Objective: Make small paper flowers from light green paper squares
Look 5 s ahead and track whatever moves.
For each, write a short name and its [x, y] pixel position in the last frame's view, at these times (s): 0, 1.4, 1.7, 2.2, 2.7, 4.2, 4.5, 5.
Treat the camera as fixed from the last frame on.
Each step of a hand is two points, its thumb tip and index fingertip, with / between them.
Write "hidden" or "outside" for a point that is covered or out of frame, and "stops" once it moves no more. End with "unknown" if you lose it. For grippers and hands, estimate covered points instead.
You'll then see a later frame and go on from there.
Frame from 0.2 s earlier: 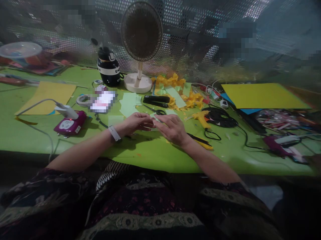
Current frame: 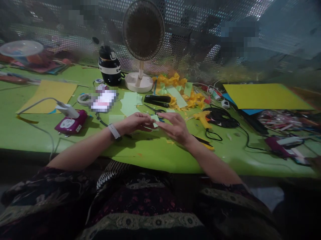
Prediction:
small folded light green paper: [155, 121] [158, 121] [158, 121] [159, 120] [157, 123] [154, 116] [149, 115] [149, 114]
left hand: [154, 121]/[153, 123] [159, 123]/[160, 123] [159, 123]/[160, 124] [159, 122]/[159, 125] [159, 126]/[158, 130] [156, 114]/[152, 116] [151, 111]/[147, 112] [152, 111]/[146, 111]
right hand: [159, 126]/[153, 125] [160, 120]/[161, 123] [160, 120]/[162, 124] [161, 118]/[163, 120] [157, 121]/[162, 128] [154, 114]/[158, 120] [161, 116]/[162, 113] [161, 117]/[164, 115]

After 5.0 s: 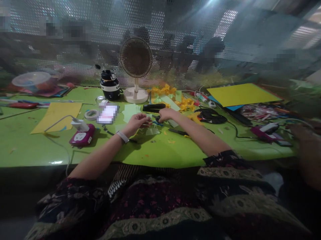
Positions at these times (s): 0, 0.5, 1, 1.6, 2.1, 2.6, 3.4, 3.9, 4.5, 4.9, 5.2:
small folded light green paper: [150, 121] [150, 117] stops
right hand: [160, 123]/[162, 121] [158, 121]/[162, 121] [156, 128]/[160, 126] [155, 126]/[159, 128] [155, 128]/[159, 129] [154, 127]/[159, 129] [155, 127]/[161, 130] stops

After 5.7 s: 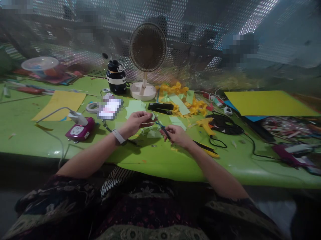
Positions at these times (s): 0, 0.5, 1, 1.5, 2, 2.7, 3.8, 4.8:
small folded light green paper: [153, 117] [153, 117] [151, 115] [150, 114] [149, 116] [150, 119] [160, 124] [161, 124]
black-handled scissors: [162, 127] [162, 127] [168, 124] [165, 121] [165, 119] [163, 121] hidden [161, 118]
left hand: [153, 115]/[150, 117] [153, 116]/[151, 117] [150, 113]/[149, 115] [149, 110]/[150, 113] [152, 116]/[152, 115] [154, 117]/[148, 117] [159, 123]/[157, 122] [158, 124]/[155, 123]
right hand: [156, 131]/[164, 135] [156, 131]/[163, 135] [162, 124]/[167, 128] [166, 124]/[169, 125] [166, 123]/[168, 121] [155, 134]/[159, 132] [155, 128]/[160, 122] [160, 124]/[163, 120]

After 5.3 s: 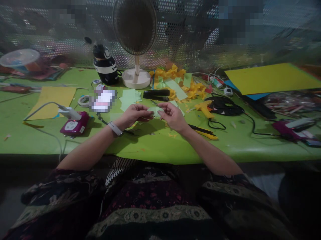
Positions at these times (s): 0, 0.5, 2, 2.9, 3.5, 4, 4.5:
small folded light green paper: [157, 112] [157, 112] [156, 112] [178, 90] [153, 125] [153, 128] [154, 123]
black stapler: [156, 95] [156, 95] [156, 95] [156, 95] [156, 95] [160, 94] [154, 86]
left hand: [153, 113]/[150, 112] [154, 112]/[150, 112] [154, 114]/[150, 113] [135, 101]/[133, 98] [131, 103]/[130, 99] [157, 97]/[158, 89] [157, 90]/[152, 85]
right hand: [156, 112]/[157, 107] [156, 112]/[157, 107] [154, 112]/[159, 114] [180, 93]/[184, 97] [154, 124]/[159, 126] [154, 125]/[159, 127] [156, 122]/[161, 122]

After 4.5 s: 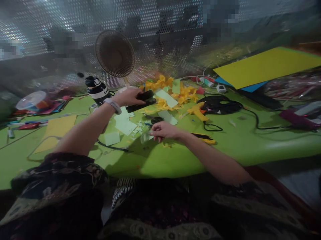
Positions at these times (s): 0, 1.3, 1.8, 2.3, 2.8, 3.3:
small folded light green paper: [146, 137] [150, 128] stops
black stapler: [140, 101] [134, 134] stops
left hand: [145, 104]/[141, 100] [137, 137]/[135, 131] [144, 151]/[143, 141] [146, 150]/[144, 138] stops
right hand: [148, 135]/[152, 135] [149, 133]/[149, 128] stops

